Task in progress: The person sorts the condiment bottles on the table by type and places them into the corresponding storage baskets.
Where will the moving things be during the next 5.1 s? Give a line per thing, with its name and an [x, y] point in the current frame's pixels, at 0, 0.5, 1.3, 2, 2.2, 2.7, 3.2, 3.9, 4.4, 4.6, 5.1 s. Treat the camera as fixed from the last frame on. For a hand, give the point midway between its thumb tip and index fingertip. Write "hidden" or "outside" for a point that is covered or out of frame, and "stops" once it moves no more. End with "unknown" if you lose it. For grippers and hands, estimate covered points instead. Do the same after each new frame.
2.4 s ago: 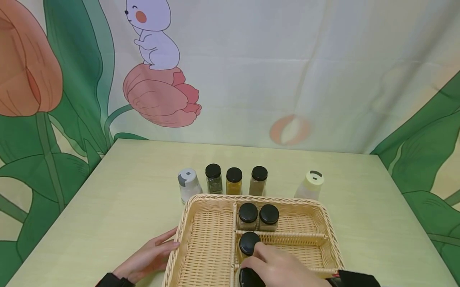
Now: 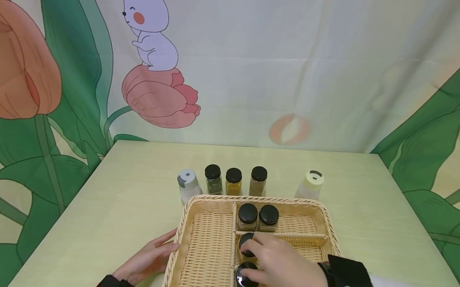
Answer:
shaker with pale yellow cap: [310, 186] [310, 186] [310, 186] [310, 186] [307, 184] [307, 184] [307, 184] [308, 178] [300, 165] [293, 162] [274, 164]
right hand: [234, 249] [251, 208] [276, 175] [291, 172] [292, 174] [292, 176] [293, 176] [294, 165] [286, 155] [278, 154] [257, 156]

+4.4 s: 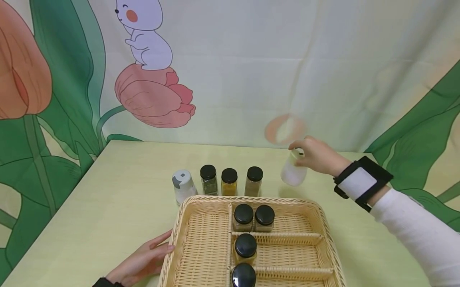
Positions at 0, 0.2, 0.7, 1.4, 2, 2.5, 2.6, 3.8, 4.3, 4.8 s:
shaker with pale yellow cap: [295, 168] [288, 167] [265, 169] [232, 187] [214, 201] [210, 209] [210, 210] [211, 216] [211, 218] [211, 220]
right hand: [281, 155] [274, 154] [253, 156] [220, 173] [204, 188] [200, 196] [200, 196] [202, 202] [202, 203] [206, 205]

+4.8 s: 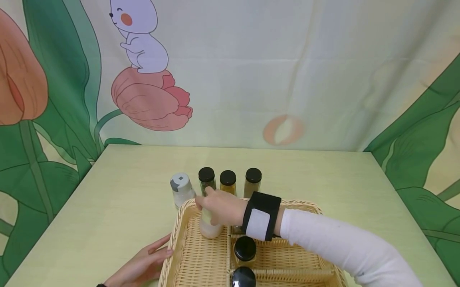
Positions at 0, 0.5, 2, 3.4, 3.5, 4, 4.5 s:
right hand: [204, 208] [204, 208] [227, 172] [241, 173] stops

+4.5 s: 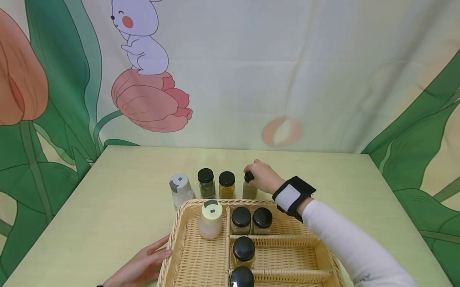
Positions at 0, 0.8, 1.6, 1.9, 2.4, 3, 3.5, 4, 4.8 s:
black-lidded jar of brown spice: [250, 185] [254, 181] [268, 176] [273, 179] [284, 187] [287, 200] [284, 207] [283, 212] [282, 218]
right hand: [240, 174] [244, 169] [257, 165] [262, 168] [272, 175] [274, 187] [271, 194] [269, 198] [269, 204]

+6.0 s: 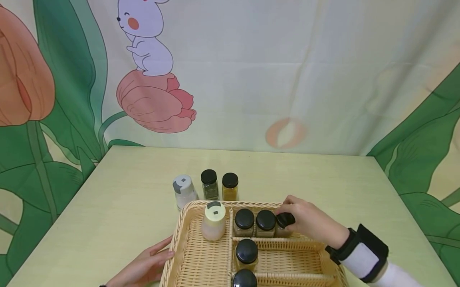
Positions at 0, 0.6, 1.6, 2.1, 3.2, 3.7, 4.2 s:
left hand: [177, 230] [177, 230] [177, 230] [177, 230] [177, 231] [177, 231] [173, 209]
right hand: [270, 214] [270, 215] [284, 207] [297, 207] [313, 226] stops

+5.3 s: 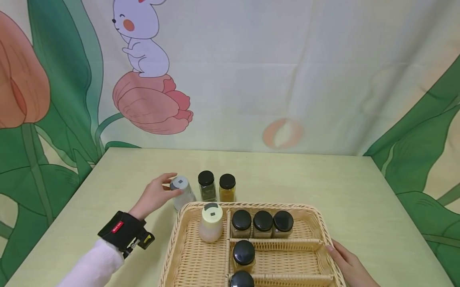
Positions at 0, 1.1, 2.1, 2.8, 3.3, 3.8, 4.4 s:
shaker with grey cap: [183, 192] [183, 192] [176, 182] [181, 184] [183, 197] [195, 216] [204, 235]
left hand: [180, 177] [184, 178] [177, 168] [181, 169] [183, 181] [196, 199] [206, 220]

